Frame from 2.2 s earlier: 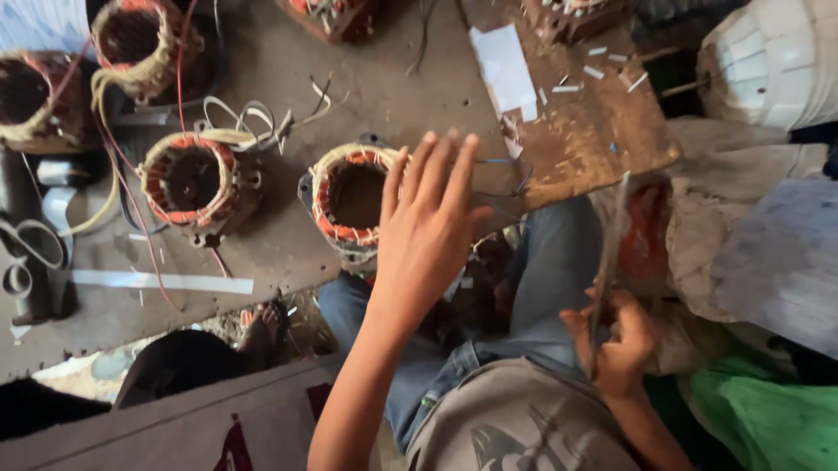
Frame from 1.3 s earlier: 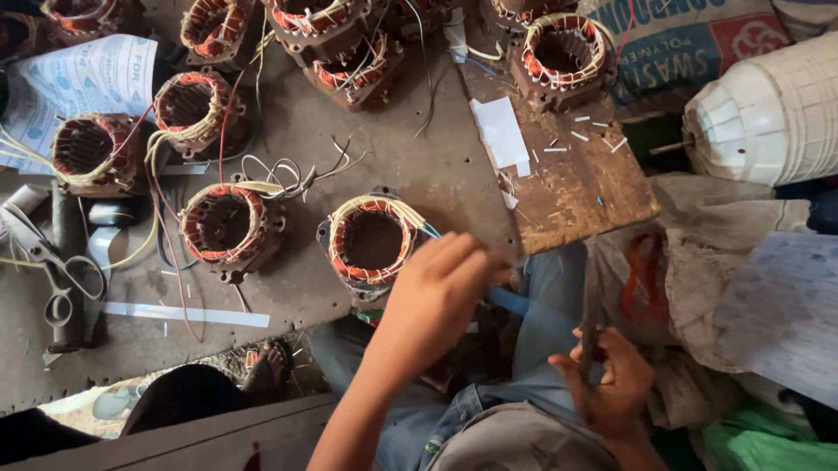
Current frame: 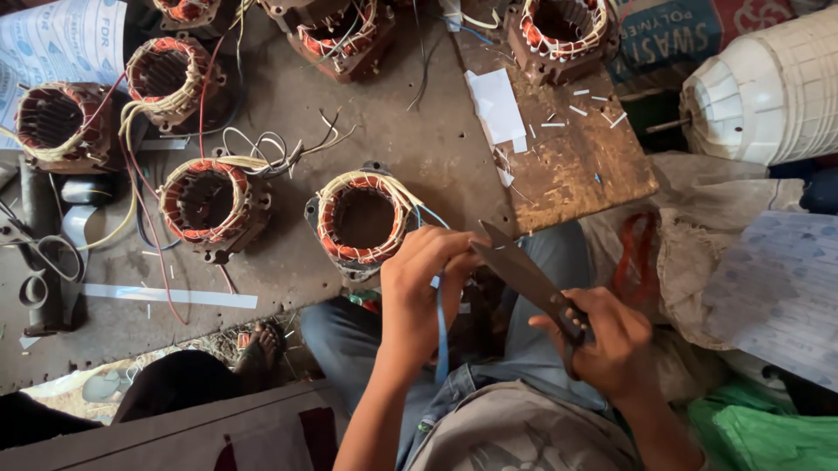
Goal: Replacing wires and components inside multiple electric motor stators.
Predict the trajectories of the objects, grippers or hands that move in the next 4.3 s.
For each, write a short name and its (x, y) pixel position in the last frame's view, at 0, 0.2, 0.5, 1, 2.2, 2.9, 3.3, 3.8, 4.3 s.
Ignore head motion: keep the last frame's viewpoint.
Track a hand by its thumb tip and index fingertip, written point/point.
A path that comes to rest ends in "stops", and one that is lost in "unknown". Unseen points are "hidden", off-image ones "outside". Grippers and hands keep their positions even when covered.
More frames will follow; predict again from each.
large dark metal scissors: (534, 284) (529, 282) (544, 278) (584, 281) (584, 287) (580, 290) (655, 254) (596, 309) (534, 311)
motor stator with blue lead wires: (363, 221) (363, 221) (363, 221) (364, 223) (309, 123) stops
motor stator with green and white lead wires: (563, 31) (563, 31) (563, 31) (563, 31) (593, 74) (410, 221) stops
left hand: (470, 259)/(477, 241) (462, 264)/(480, 244) (462, 262)/(473, 246) (420, 266)/(388, 224) (584, 148)/(569, 94) (485, 250)/(495, 206) (673, 372)/(709, 339) (525, 295)/(524, 279) (489, 310)/(488, 302)
right hand: (532, 322)/(569, 293) (527, 310)/(563, 287) (562, 298)/(569, 280) (557, 310)/(587, 296) (550, 322)/(566, 315) (545, 325)/(563, 318) (576, 329)/(585, 320) (570, 343)/(599, 311) (536, 340)/(565, 303)

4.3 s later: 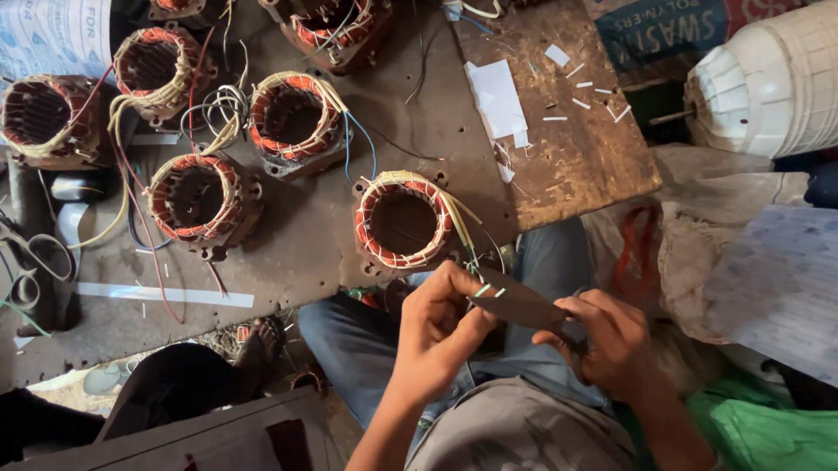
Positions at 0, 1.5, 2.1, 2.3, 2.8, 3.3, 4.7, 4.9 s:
large dark metal scissors: (530, 309) (529, 326) (542, 317) (587, 305) (529, 303) (561, 285) (531, 286) (532, 285)
left hand: (485, 309)/(484, 301) (477, 326)/(475, 342) (481, 320)/(482, 340) (465, 306)/(477, 311) (473, 306)/(476, 288) (479, 301)/(481, 290) (477, 285)/(488, 264) (480, 283)/(488, 262)
right hand: (533, 338)/(562, 301) (541, 328)/(559, 294) (568, 323)/(576, 301) (580, 311)/(596, 284) (540, 323)/(575, 287) (580, 309)/(588, 288) (538, 308)/(575, 277) (538, 301)/(575, 276)

